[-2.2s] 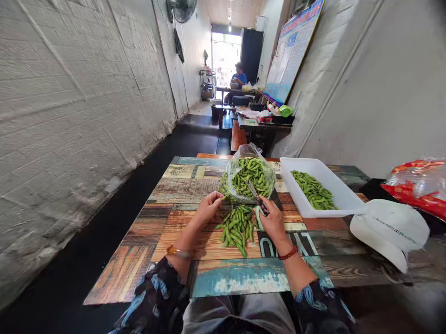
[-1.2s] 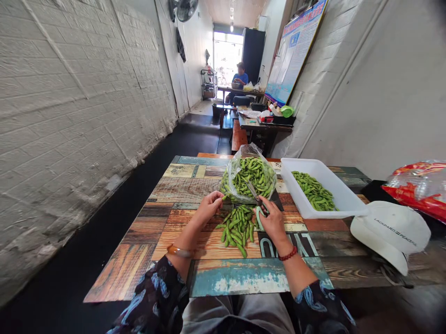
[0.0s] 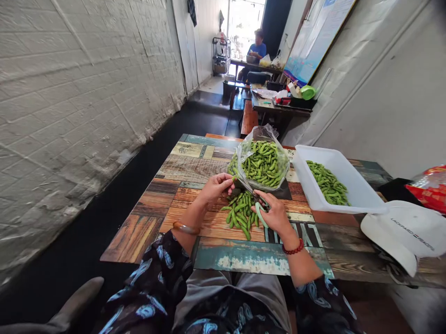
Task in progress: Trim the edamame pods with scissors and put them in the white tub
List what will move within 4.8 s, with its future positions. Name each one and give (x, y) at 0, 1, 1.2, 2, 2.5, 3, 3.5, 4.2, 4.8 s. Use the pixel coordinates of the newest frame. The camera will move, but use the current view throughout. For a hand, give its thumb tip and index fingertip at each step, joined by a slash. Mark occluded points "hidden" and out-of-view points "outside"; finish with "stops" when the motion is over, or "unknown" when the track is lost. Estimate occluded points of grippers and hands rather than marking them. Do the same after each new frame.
handful of green edamame pods: (232, 180) (235, 188) (235, 189) (235, 189) (235, 189) (234, 190) (223, 188) (233, 188) (225, 189)
left hand: (236, 180)/(235, 182) (242, 187)/(235, 191) (241, 189)/(234, 192) (245, 209)/(241, 206) (238, 189)/(234, 196) (239, 190)/(232, 197) (224, 189)/(227, 186) (236, 189)/(232, 194) (231, 187)/(226, 184)
right hand: (253, 207)/(254, 192) (251, 214)/(249, 199) (251, 215)/(249, 200) (256, 207)/(257, 190) (252, 214)/(250, 199) (251, 216)/(250, 202) (257, 207)/(257, 195) (256, 207)/(257, 194) (253, 214)/(253, 199)

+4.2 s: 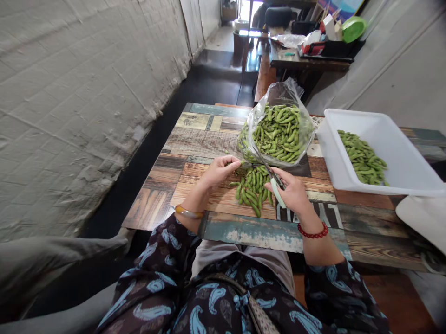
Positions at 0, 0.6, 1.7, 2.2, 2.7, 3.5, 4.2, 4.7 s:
scissors with mint-green handles: (270, 173) (264, 179) (262, 183) (271, 176) (272, 172) (272, 172) (267, 175) (266, 173)
handful of green edamame pods: (239, 163) (230, 164) (242, 167) (225, 162) hidden hidden hidden hidden
left hand: (243, 164)/(238, 170) (237, 162)/(232, 159) (248, 164)/(241, 172) (227, 157)/(229, 156) (234, 173)/(237, 172) (236, 166)/(239, 165) (246, 173)/(250, 169) (242, 178)/(247, 171)
right hand: (265, 184)/(267, 169) (261, 191)/(262, 175) (260, 192)/(259, 180) (266, 183)/(267, 171) (266, 182)/(269, 168) (266, 182)/(268, 168) (262, 182)/(263, 169) (261, 180)/(263, 168)

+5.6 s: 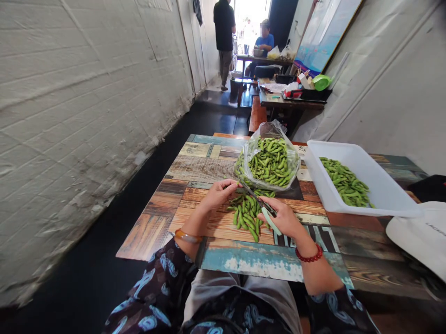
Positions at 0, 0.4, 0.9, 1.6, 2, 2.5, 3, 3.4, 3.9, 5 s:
scissors with mint-green handles: (259, 201) (258, 204) (266, 200) (267, 195) (261, 199) (258, 201) (259, 200) (260, 201) (272, 198) (267, 199)
handful of green edamame pods: (236, 186) (239, 189) (235, 191) (232, 185) (232, 186) (235, 190) (236, 189) (238, 191) (227, 191) (228, 186)
left hand: (241, 186)/(241, 191) (244, 191)/(238, 198) (240, 192)/(239, 195) (243, 185)/(239, 186) (237, 178)/(234, 177) (244, 182)/(240, 188) (249, 188)/(245, 192) (251, 190)/(244, 196) (234, 182)/(229, 184) (234, 182)/(227, 182)
right hand: (258, 216)/(257, 198) (257, 216)/(255, 201) (262, 209)/(263, 197) (264, 203)/(262, 192) (259, 212)/(259, 197) (257, 212)/(257, 197) (257, 213)/(257, 196) (258, 214)/(258, 200) (265, 204)/(265, 191) (260, 209)/(261, 194)

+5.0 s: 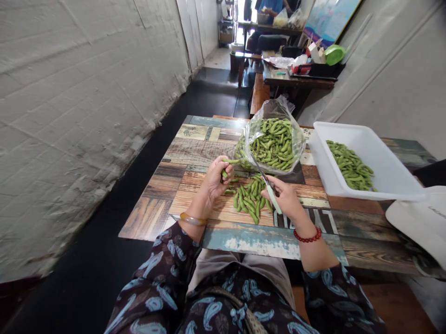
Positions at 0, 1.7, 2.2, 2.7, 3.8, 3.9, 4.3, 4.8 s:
scissors with mint-green handles: (267, 183) (269, 190) (274, 182) (279, 175) (274, 181) (270, 183) (263, 183) (261, 184)
handful of green edamame pods: (226, 169) (312, 161) hidden hidden hidden hidden hidden hidden
left hand: (233, 165)/(226, 165) (321, 153)/(313, 153) (378, 140)/(377, 137) (250, 169)/(250, 173) (249, 173)/(244, 170) stops

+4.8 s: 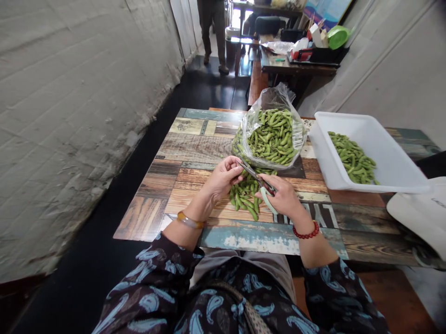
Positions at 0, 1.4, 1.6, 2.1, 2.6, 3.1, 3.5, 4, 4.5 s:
scissors with mint-green handles: (259, 180) (261, 180) (261, 180) (275, 173) (274, 172) (272, 176) (261, 177) (261, 179) (282, 169)
left hand: (247, 169)/(240, 165) (248, 168)/(242, 161) (248, 168)/(242, 161) (233, 156)/(237, 156) (259, 183)/(257, 181) (252, 167)/(247, 167) (253, 168)/(246, 169) (254, 169)/(246, 171) (258, 173)/(256, 173)
right hand: (256, 193)/(256, 177) (256, 192)/(258, 175) (258, 192)/(258, 176) (266, 182)/(269, 165) (265, 182)/(269, 165) (264, 185)/(266, 167) (257, 191)/(258, 174) (256, 191)/(257, 175) (273, 177)/(274, 162)

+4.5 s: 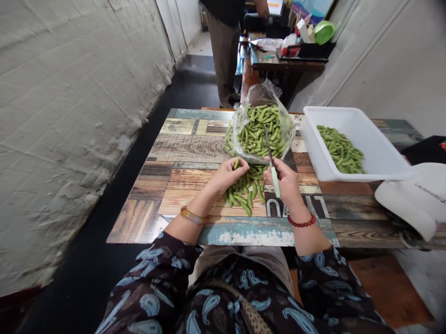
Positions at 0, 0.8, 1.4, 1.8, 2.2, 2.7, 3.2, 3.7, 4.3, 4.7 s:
scissors with mint-green handles: (272, 164) (262, 169) (256, 172) (256, 172) (268, 169) (262, 168) (263, 170) (256, 171) stops
handful of green edamame pods: (237, 164) (223, 158) (228, 162) (227, 161) (220, 164) (222, 161) (224, 158) (227, 160) (231, 164) (233, 164)
left hand: (249, 169)/(247, 169) (233, 156)/(227, 158) (245, 162)/(239, 164) (244, 162)/(238, 163) (229, 151)/(224, 159) (242, 173)/(238, 174) (234, 157)/(229, 156) (234, 159)/(227, 158) (239, 163)/(234, 162) (245, 160)/(241, 165)
right hand: (263, 172)/(264, 158) (254, 181)/(257, 163) (251, 185)/(252, 167) (250, 184)/(253, 169) (258, 176)/(260, 161) (254, 179)/(259, 163) (254, 181)/(258, 163) (250, 184)/(252, 168) stops

